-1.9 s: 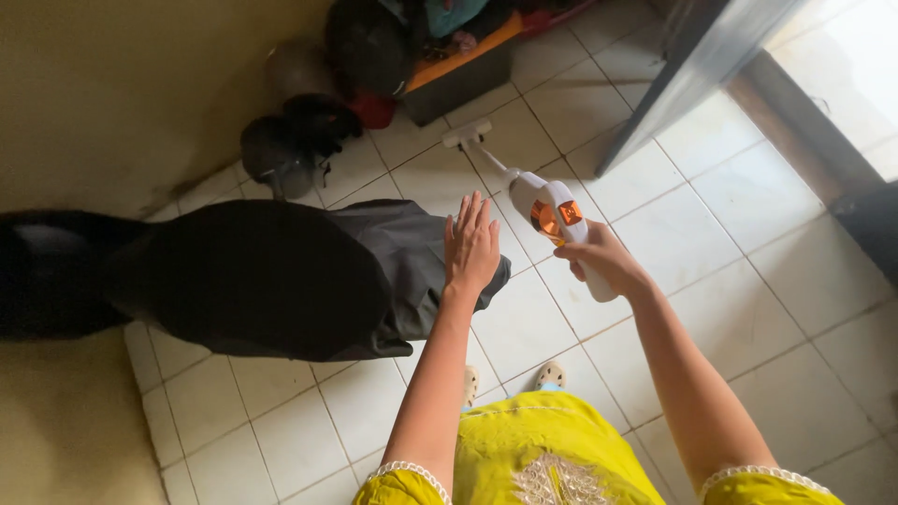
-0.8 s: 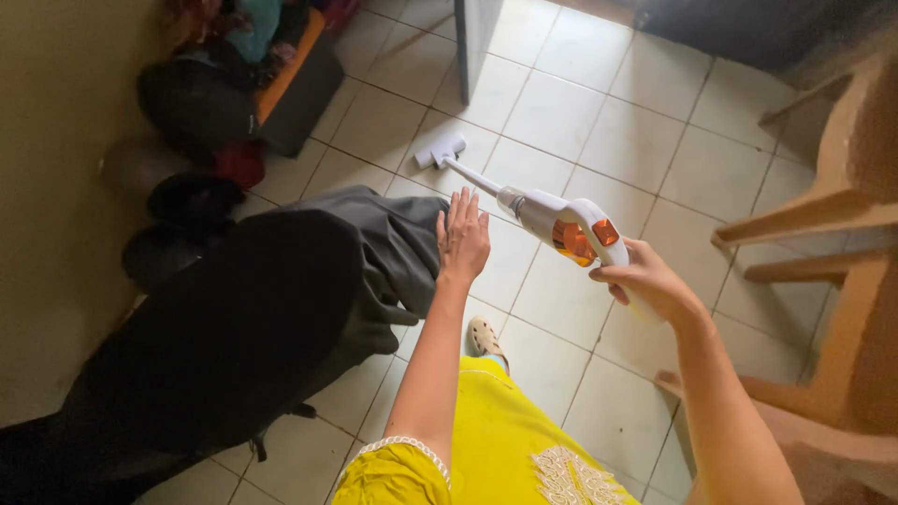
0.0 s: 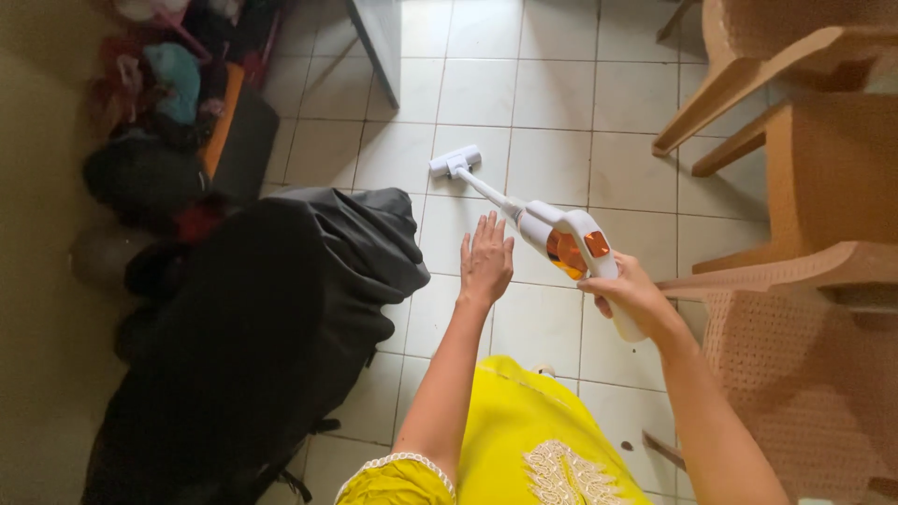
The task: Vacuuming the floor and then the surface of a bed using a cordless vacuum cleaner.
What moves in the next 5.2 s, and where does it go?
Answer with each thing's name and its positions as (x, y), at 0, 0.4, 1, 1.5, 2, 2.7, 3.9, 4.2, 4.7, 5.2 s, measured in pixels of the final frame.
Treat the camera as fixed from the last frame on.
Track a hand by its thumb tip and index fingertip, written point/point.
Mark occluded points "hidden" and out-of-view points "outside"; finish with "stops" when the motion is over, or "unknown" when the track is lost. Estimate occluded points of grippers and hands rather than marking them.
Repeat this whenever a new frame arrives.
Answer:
white and orange cordless stick vacuum: (544, 227) (501, 260) (465, 253) (495, 193) (555, 175) (604, 26) outside outside outside (621, 10)
left hand: (509, 240)/(501, 220) (481, 264)/(479, 241) (474, 287)/(495, 310) (527, 237)/(531, 243) (593, 234)/(602, 232) (617, 65)/(609, 87) (606, 13)/(606, 30) (600, 18)/(593, 40) (630, 28)/(628, 42) (618, 54)/(614, 66)
right hand: (580, 283)/(582, 273) (516, 326)/(523, 315) (460, 312)/(471, 305) (504, 264)/(504, 258) (555, 253)/(559, 249) (579, 88)/(588, 84) (583, 32)/(591, 37) (573, 30)/(578, 35) (611, 40)/(616, 47) (596, 56)/(594, 59)

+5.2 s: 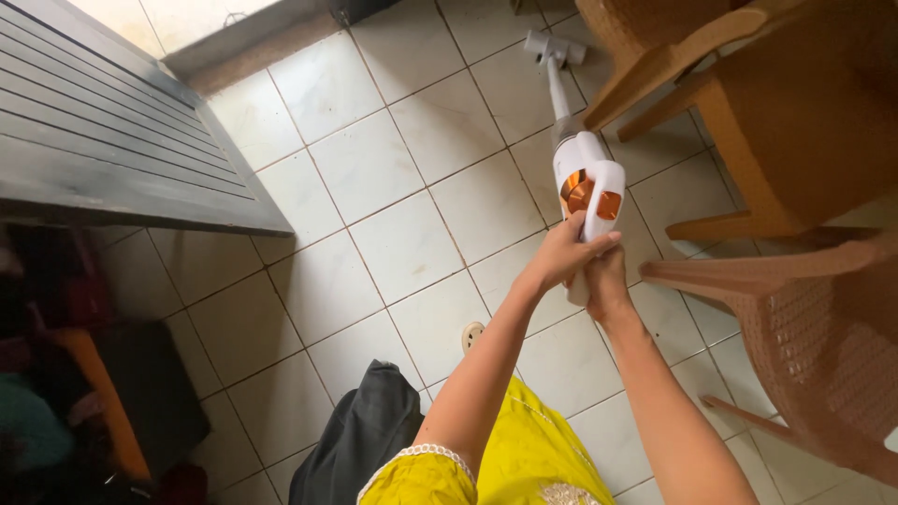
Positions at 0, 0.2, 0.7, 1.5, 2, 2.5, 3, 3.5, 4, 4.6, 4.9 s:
white and orange cordless stick vacuum: (577, 160) (597, 216) (681, 411) (775, 500) (698, 337) (662, 301) (689, 253) (707, 241) (743, 363) outside outside
left hand: (617, 237)/(599, 223) (645, 301)/(622, 285) (741, 488)/(722, 476) outside (712, 422)/(695, 407) (664, 382)/(654, 366) (683, 322)/(677, 307) (704, 311)/(696, 293) (752, 449)/(731, 425) outside outside
right hand: (580, 234)/(574, 231) (596, 296)/(591, 300) (685, 486)/(683, 478) outside (665, 397)/(669, 394) (622, 360)/(626, 360) (651, 305)/(657, 302) (665, 293)/(673, 291) (703, 431)/(702, 426) outside outside

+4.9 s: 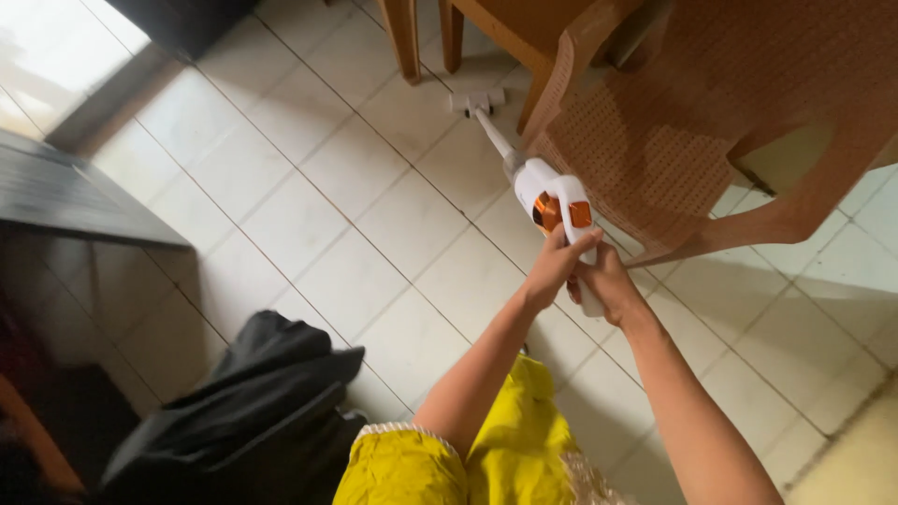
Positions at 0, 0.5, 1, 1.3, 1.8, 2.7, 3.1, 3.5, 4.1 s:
white and orange cordless stick vacuum: (537, 185) (598, 166) (662, 218) (728, 292) (780, 400) (848, 448) outside (806, 450) (873, 494)
left hand: (596, 231)/(592, 233) (690, 201)/(672, 204) (755, 241)/(730, 240) (831, 313)/(802, 306) (891, 421)/(854, 407) outside outside (877, 399)/(851, 391) outside
right hand: (563, 257)/(563, 252) (658, 243)/(654, 218) (731, 284)/(714, 264) (809, 354)/(792, 344) (872, 458)/(860, 453) outside outside (885, 424)/(876, 422) outside

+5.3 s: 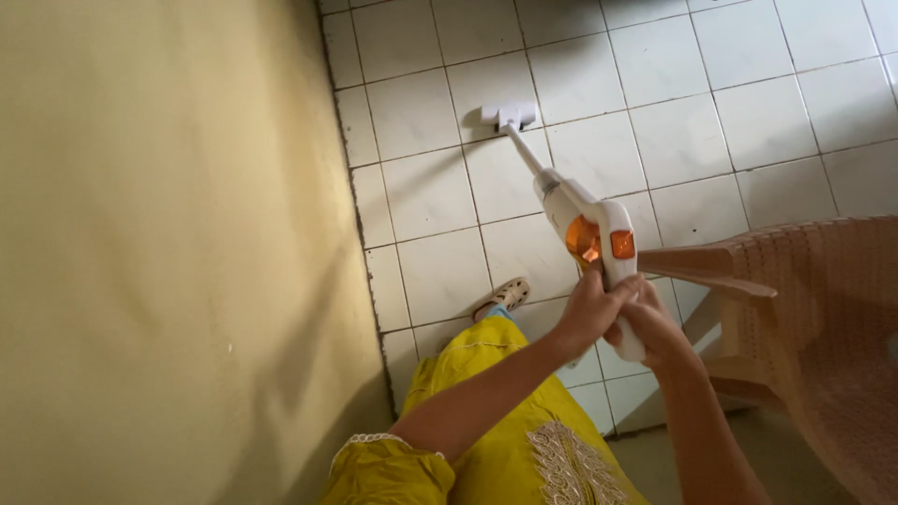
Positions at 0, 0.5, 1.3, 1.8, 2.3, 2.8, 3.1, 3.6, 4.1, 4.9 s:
white and orange cordless stick vacuum: (571, 209) (516, 210) (527, 408) (477, 399) outside (410, 501) outside outside outside outside
left hand: (635, 276)/(621, 282) (577, 259)/(567, 258) (617, 481)/(598, 436) (549, 440)/(540, 412) outside outside outside outside outside outside
right hand: (601, 297)/(600, 293) (551, 278)/(550, 268) (590, 480)/(586, 472) (529, 448)/(527, 440) outside outside outside outside outside outside

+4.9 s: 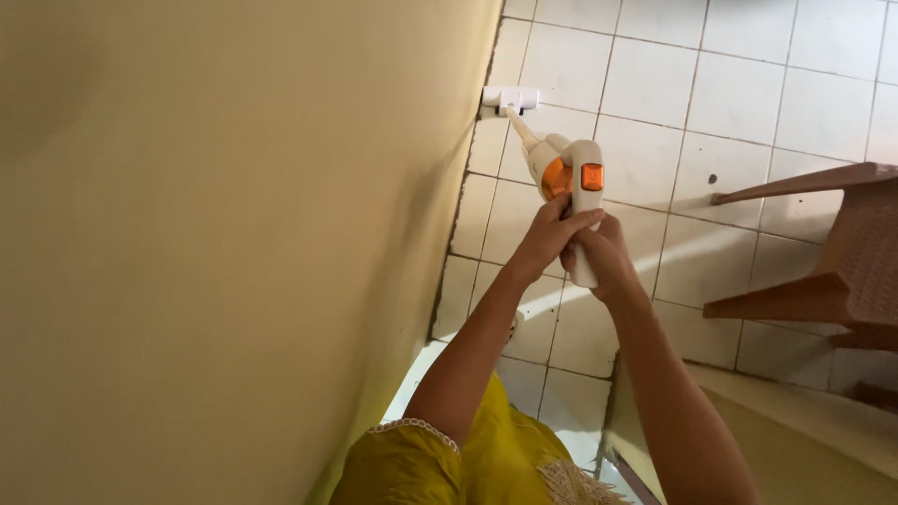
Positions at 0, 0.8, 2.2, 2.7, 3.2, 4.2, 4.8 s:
white and orange cordless stick vacuum: (550, 160) (623, 223) (779, 371) (822, 316) (783, 340) (830, 337) (832, 353)
left hand: (598, 212)/(593, 208) (697, 298)/(675, 286) (795, 477)/(781, 455) (817, 406)/(797, 396) (776, 443)/(759, 440) (781, 384)/(762, 401) (794, 414)/(776, 423)
right hand: (569, 225)/(566, 227) (645, 309)/(641, 302) (740, 447)/(739, 440) (758, 380)/(760, 374) (714, 411)/(707, 412) (743, 345)/(745, 349) (742, 373)/(742, 376)

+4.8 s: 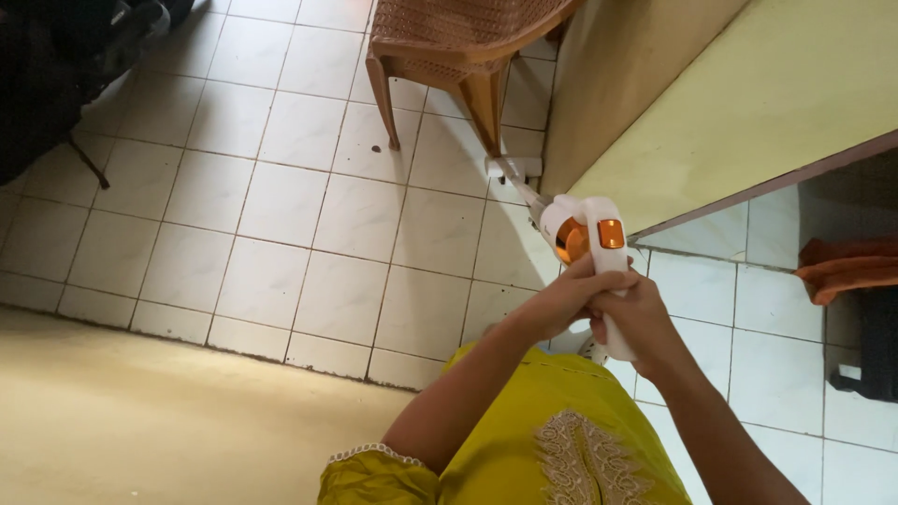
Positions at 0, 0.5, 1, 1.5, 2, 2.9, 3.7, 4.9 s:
white and orange cordless stick vacuum: (567, 220) (575, 238) (545, 203) (600, 233) (700, 282) outside outside outside
left hand: (628, 276)/(632, 264) (663, 298)/(649, 282) (626, 240)/(615, 231) (690, 250)/(665, 239) (808, 285)/(750, 267) outside outside outside
right hand: (591, 297)/(592, 288) (637, 331)/(625, 315) (612, 275)/(602, 264) (674, 287)/(667, 283) (791, 318)/(774, 313) outside outside outside

